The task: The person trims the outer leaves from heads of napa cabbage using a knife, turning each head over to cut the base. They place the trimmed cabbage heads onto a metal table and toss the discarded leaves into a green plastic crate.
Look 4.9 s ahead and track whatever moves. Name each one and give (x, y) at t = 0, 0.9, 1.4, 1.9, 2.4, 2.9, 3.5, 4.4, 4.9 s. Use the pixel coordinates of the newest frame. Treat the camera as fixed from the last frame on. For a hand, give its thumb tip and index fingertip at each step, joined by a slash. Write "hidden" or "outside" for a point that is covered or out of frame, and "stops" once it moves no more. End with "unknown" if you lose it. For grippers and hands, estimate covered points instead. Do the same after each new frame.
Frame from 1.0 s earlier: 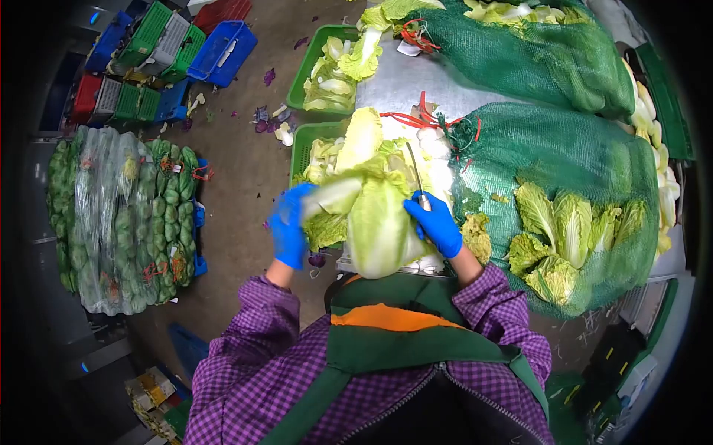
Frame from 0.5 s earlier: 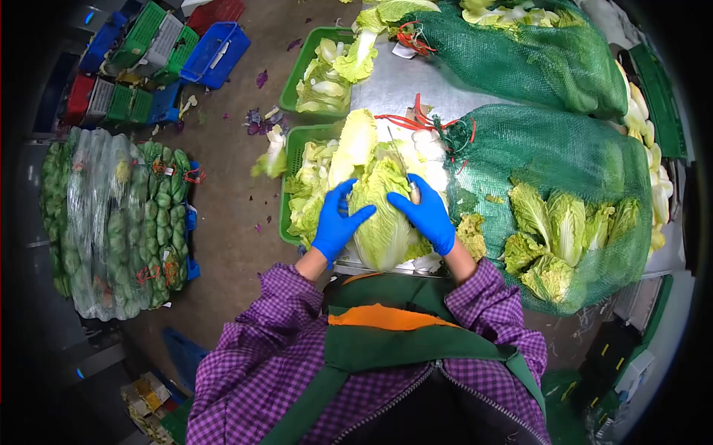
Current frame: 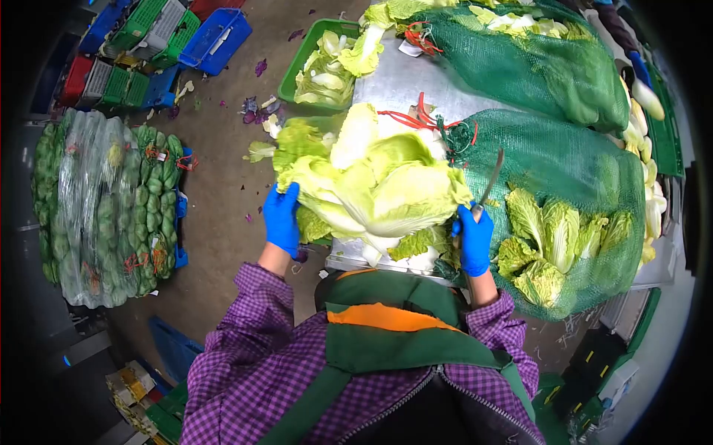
curved-blade knife: (486, 195) (463, 205) (421, 200) (385, 156) (377, 168) (373, 183) (368, 201) hidden hidden
napa cabbage head: (377, 195) (383, 205) (296, 142) (260, 141) (244, 131) (383, 207) (312, 230) (239, 229) (264, 224)
bunch of outer cabbage leaves: hidden hidden (375, 195) (355, 176) (355, 175) (355, 175) (355, 175) (378, 181) (340, 171)
cabbage stem end: hidden hidden hidden (318, 201) (298, 13) hidden hidden hidden hidden
long cabbage leaf: hidden hidden hidden hidden (310, 210) (253, 108) hidden hidden hidden
left hand: (298, 185)/(296, 176) (383, 230)/(373, 181) (307, 188)/(311, 162) (232, 174)/(284, 133) (267, 157)/(262, 139) (314, 203)/(317, 147) (321, 230)/(309, 185) (236, 207)/(261, 186) (290, 212)/(283, 185)
right hand: (459, 206)/(459, 208) (441, 218)/(442, 215) (404, 223)/(410, 217) (352, 208)/(383, 164) (350, 212)/(370, 188) (395, 167)/(364, 168) (382, 219)/(386, 200) (402, 207)/(425, 172) (357, 183)/(363, 176)

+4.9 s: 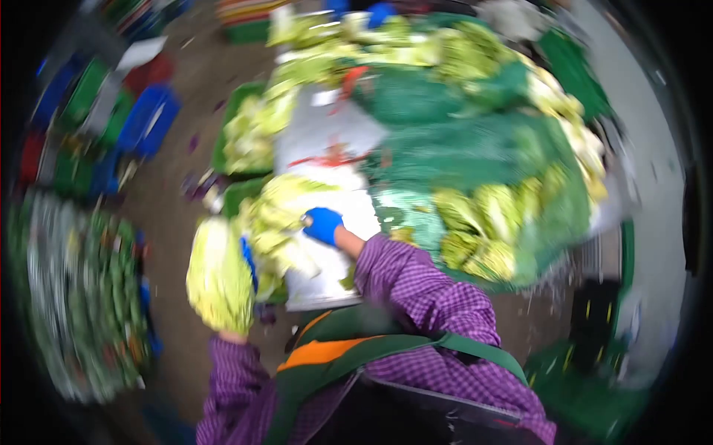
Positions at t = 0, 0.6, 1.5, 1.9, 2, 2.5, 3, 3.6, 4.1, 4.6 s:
curved-blade knife: hidden (563, 199) (621, 194) (509, 194) (434, 219) (336, 221) (329, 237) (310, 233) (331, 250) (334, 193)
napa cabbage head: (221, 276) (541, 197) (602, 202) hidden hidden hidden hidden hidden hidden hidden
napa cabbage head: (498, 211) (486, 214) (467, 217) (339, 233) (309, 243) (297, 244) (289, 234) (285, 232) (287, 234) (296, 215)
bunch of outer cabbage leaves: (278, 222) (286, 198) stops
left hand: (239, 261)/(229, 239) (524, 207)/(517, 183) (472, 240)/(457, 205) (351, 264)/(328, 224) (315, 276)/(300, 240) (313, 264)/(289, 227) (306, 255)/(280, 216) (302, 249)/(279, 215) (296, 248)/(272, 216) (314, 242)/(276, 197)
right hand: (294, 228)/(298, 221) (554, 224)/(537, 207) (609, 194)/(608, 191) (505, 221)/(501, 199) (431, 232)/(424, 216) (337, 243)/(341, 229) (328, 247)/(330, 241) (320, 249)/(324, 245) (337, 257)/(340, 254) (320, 224)/(319, 200)

